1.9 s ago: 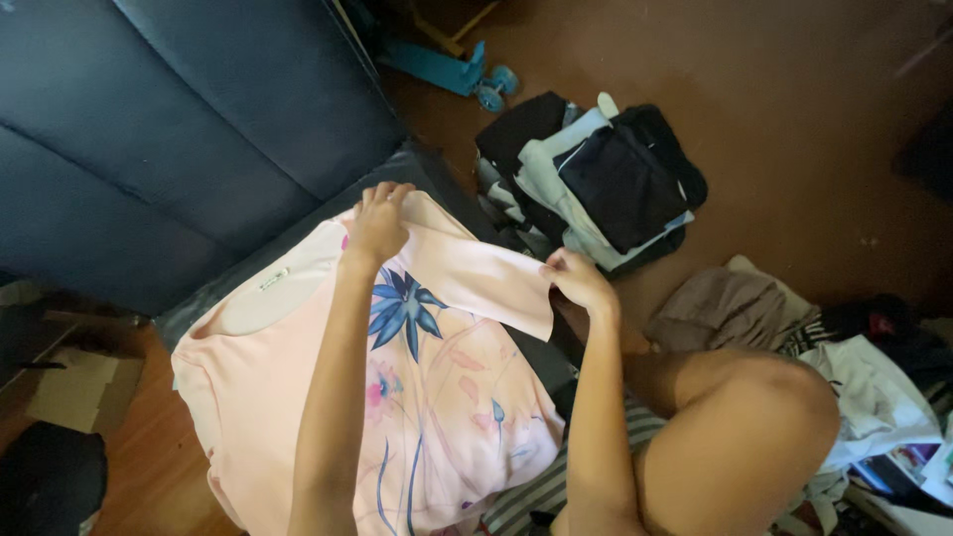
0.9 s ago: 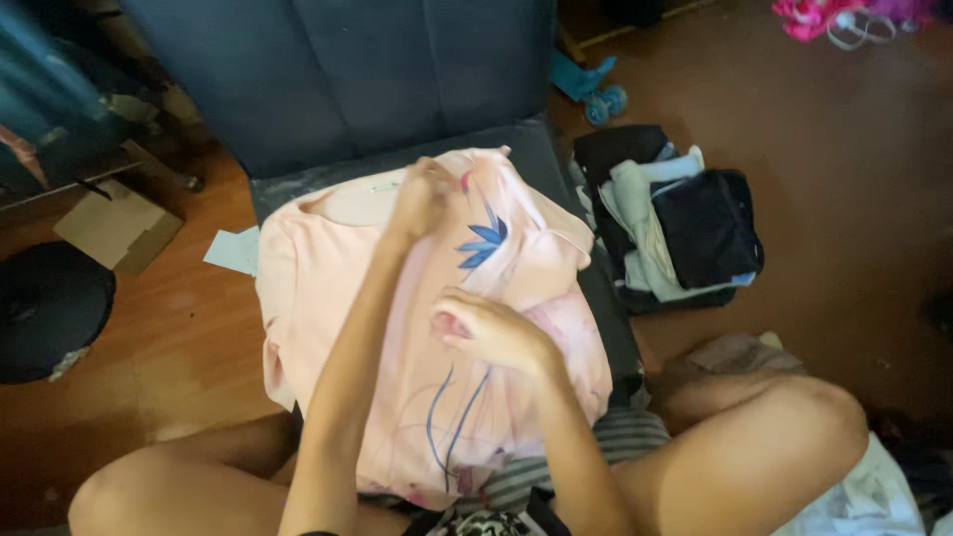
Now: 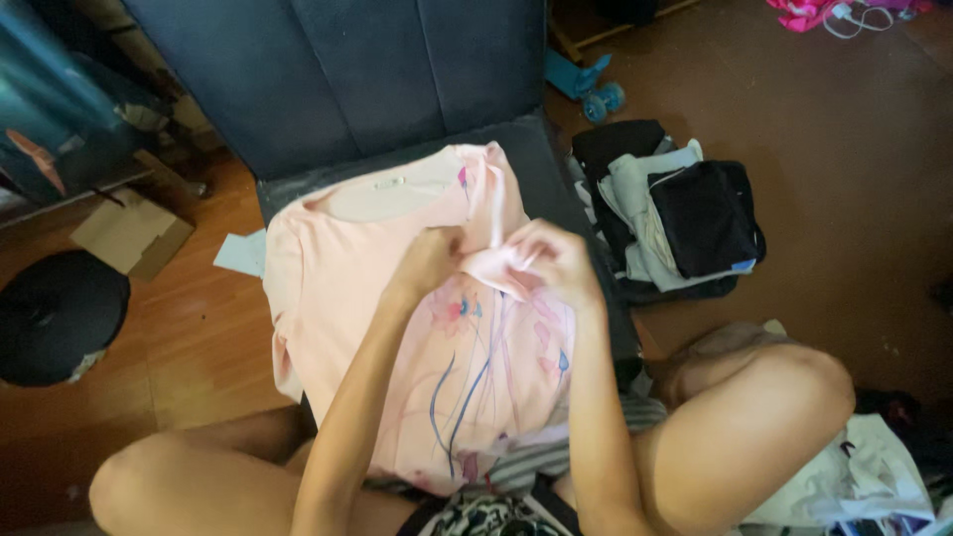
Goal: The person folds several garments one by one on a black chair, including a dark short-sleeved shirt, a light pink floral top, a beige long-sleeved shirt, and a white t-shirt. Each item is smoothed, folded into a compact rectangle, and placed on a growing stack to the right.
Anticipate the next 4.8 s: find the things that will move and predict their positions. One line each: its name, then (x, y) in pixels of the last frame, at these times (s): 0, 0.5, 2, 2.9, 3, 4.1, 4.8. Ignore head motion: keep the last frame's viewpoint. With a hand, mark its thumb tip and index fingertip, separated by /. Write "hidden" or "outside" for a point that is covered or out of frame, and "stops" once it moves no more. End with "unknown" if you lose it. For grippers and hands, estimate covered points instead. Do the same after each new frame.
light pink floral top: (429, 313) (423, 318) (450, 295) (423, 316) (427, 317) (431, 314) (440, 314)
left hand: (462, 254)/(455, 250) (458, 275)/(450, 262) (308, 330)/(318, 334) (358, 292)/(364, 276) (325, 296)/(319, 281) (265, 261)/(258, 246) (384, 280)/(381, 252)
right hand: (517, 258)/(520, 255) (489, 284)/(472, 276) (275, 326)/(281, 307) (398, 212)/(381, 197) (401, 215)/(385, 203) (384, 268)/(370, 246) (422, 252)/(410, 236)

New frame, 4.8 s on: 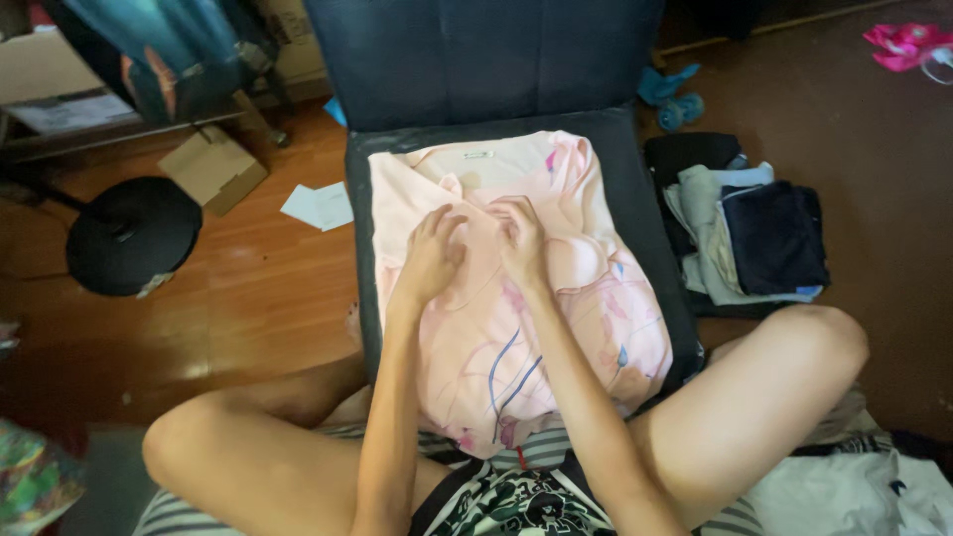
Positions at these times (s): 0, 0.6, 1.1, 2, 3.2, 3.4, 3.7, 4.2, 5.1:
light pink floral top: (509, 290) (505, 295) (503, 306) (501, 311) (506, 331) (504, 322) (487, 272) (488, 268) (484, 229)
left hand: (460, 249)/(463, 222) (469, 298)/(473, 273) (457, 338)/(456, 334) (414, 394)/(410, 373) (392, 387)/(379, 366) (375, 363)/(381, 353) (388, 355)/(387, 339) (416, 382)/(439, 360) (397, 173)/(392, 151)
right hand: (502, 228)/(494, 210) (536, 256)/(526, 236) (505, 265)/(498, 251) (620, 356)/(637, 336) (658, 348)/(659, 330) (641, 368)/(653, 307) (586, 339)/(570, 310) (606, 295)/(588, 281) (533, 153)/(536, 126)

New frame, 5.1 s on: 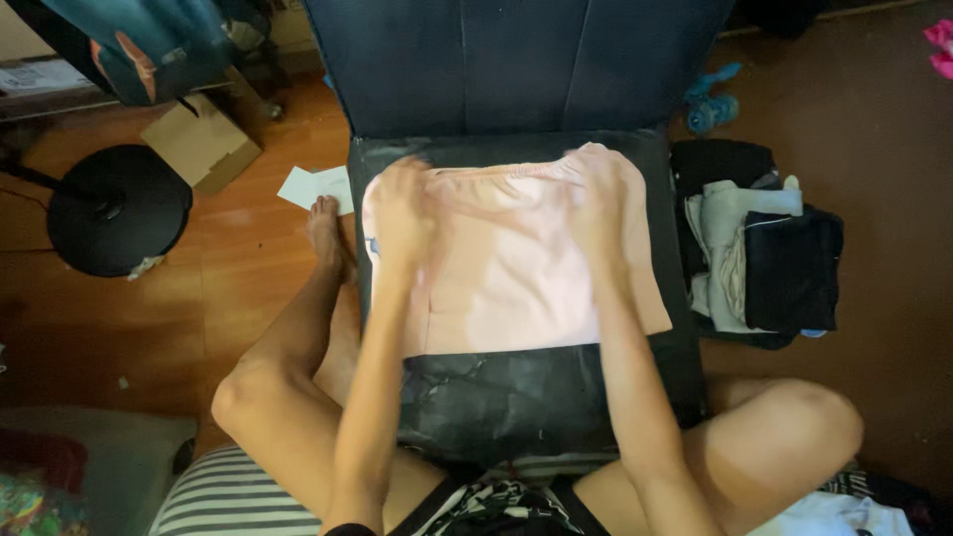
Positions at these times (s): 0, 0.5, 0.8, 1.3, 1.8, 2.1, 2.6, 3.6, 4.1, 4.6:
light pink floral top: (509, 261) (516, 271) (514, 285) (517, 306) (511, 313) (514, 305) (516, 303) (508, 304) (498, 298) (497, 305)
left hand: (426, 196)/(422, 172) (414, 226)/(399, 190) (469, 253)/(462, 220) (470, 278)/(461, 240) (469, 286)/(454, 243) (491, 288)/(476, 245) (493, 291)/(479, 249) (617, 425)/(630, 379) (621, 407)/(628, 366) (562, 384)/(569, 350)
right hand: (568, 184)/(574, 159) (558, 234)/(569, 204) (562, 243)/(565, 214) (564, 268)/(576, 236) (548, 280)/(571, 239) (540, 281)/(556, 244) (543, 280)/(558, 247) (634, 267)/(670, 240) (607, 242)/(632, 240) (603, 226)/(611, 196)

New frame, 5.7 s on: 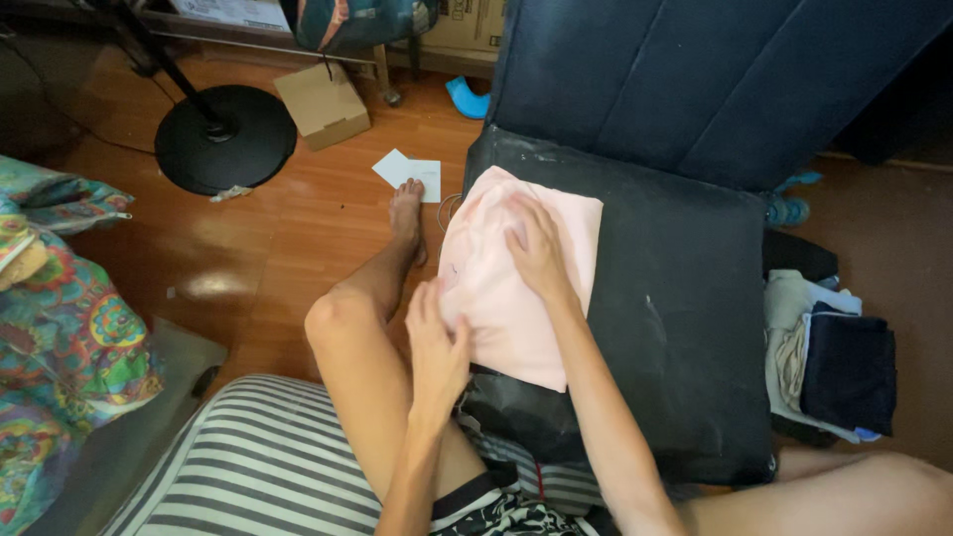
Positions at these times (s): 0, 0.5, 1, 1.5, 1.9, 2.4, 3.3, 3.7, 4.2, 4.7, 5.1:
light pink floral top: (518, 275) (532, 293) (546, 291) (606, 321) (593, 334) (583, 361) (597, 344) (583, 317) (584, 320) (586, 326) (576, 326)
left hand: (461, 321)/(436, 284) (504, 341)/(484, 327) (504, 335)/(499, 299) (550, 377)/(545, 344) (549, 445)/(584, 396) (525, 442)/(563, 429) (545, 379)/(565, 337) (555, 271)/(535, 245) (583, 304)/(585, 269) (581, 314)/(583, 281) (562, 308)/(555, 269)
right hand: (509, 233)/(509, 203) (559, 243)/(554, 221) (606, 289)/(620, 275) (622, 381)/(627, 348) (597, 457)/(605, 384) (627, 466)/(608, 434) (668, 410)/(668, 374) (643, 289)/(654, 278) (604, 306)/(617, 277) (612, 315)/(619, 287) (598, 312)/(612, 280)

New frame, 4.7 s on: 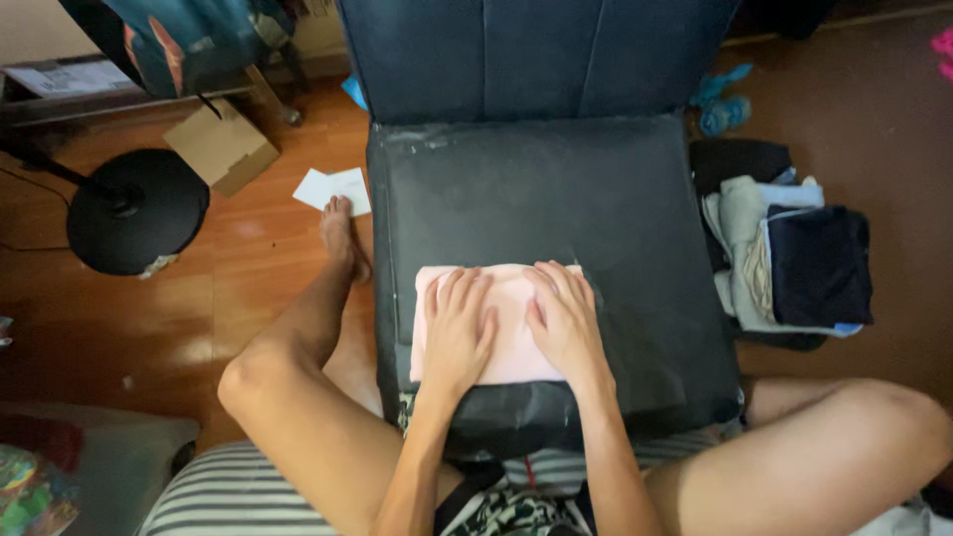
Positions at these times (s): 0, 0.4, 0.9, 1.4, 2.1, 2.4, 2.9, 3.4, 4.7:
light pink floral top: (505, 323) (493, 326) (492, 321) (609, 325) (855, 280) (866, 267) (845, 260) stops
beige long garment: hidden hidden hidden (846, 449) (846, 449) (846, 449) (846, 449) (846, 449) outside
left hand: (493, 313)/(486, 278) (475, 310)/(456, 272) (481, 321)/(455, 307) (626, 305)/(611, 266) (905, 247)/(936, 205) (887, 235)/(925, 207) outside (928, 445)/(926, 437) outside
right hand: (529, 303)/(528, 271) (515, 304)/(519, 266) (544, 324)/(579, 291) (679, 340)/(705, 319) (866, 317)/(925, 336) (858, 310)/(928, 334) outside outside outside

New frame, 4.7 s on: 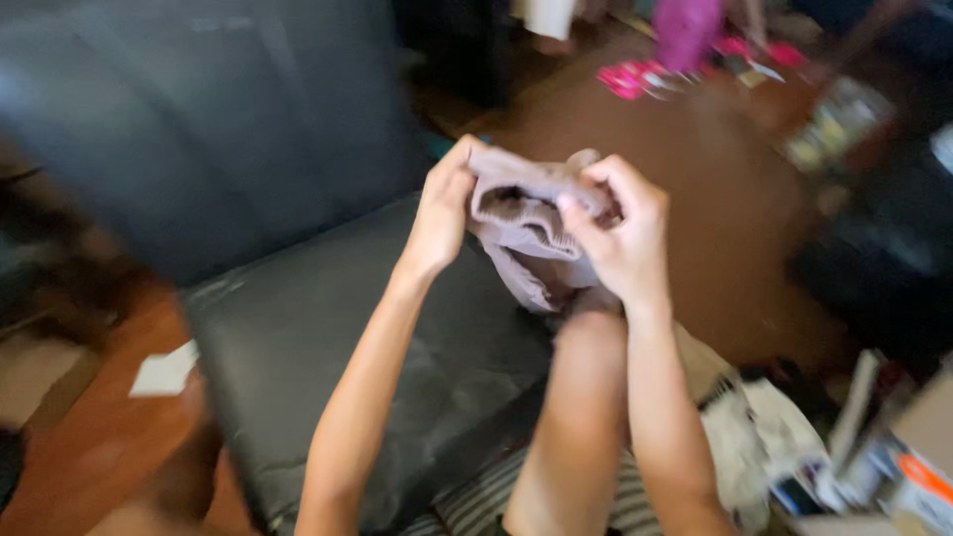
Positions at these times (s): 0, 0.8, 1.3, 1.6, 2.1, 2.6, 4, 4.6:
beige long garment: (539, 231) outside outside outside (354, 369) (378, 373) (317, 339) (328, 337)
left hand: (479, 166)/(500, 169) outside outside outside (271, 237)/(253, 229) (327, 494)/(322, 440) (218, 461)/(204, 433) (220, 512)/(227, 485)
right hand: (564, 198)/(589, 192) outside unknown

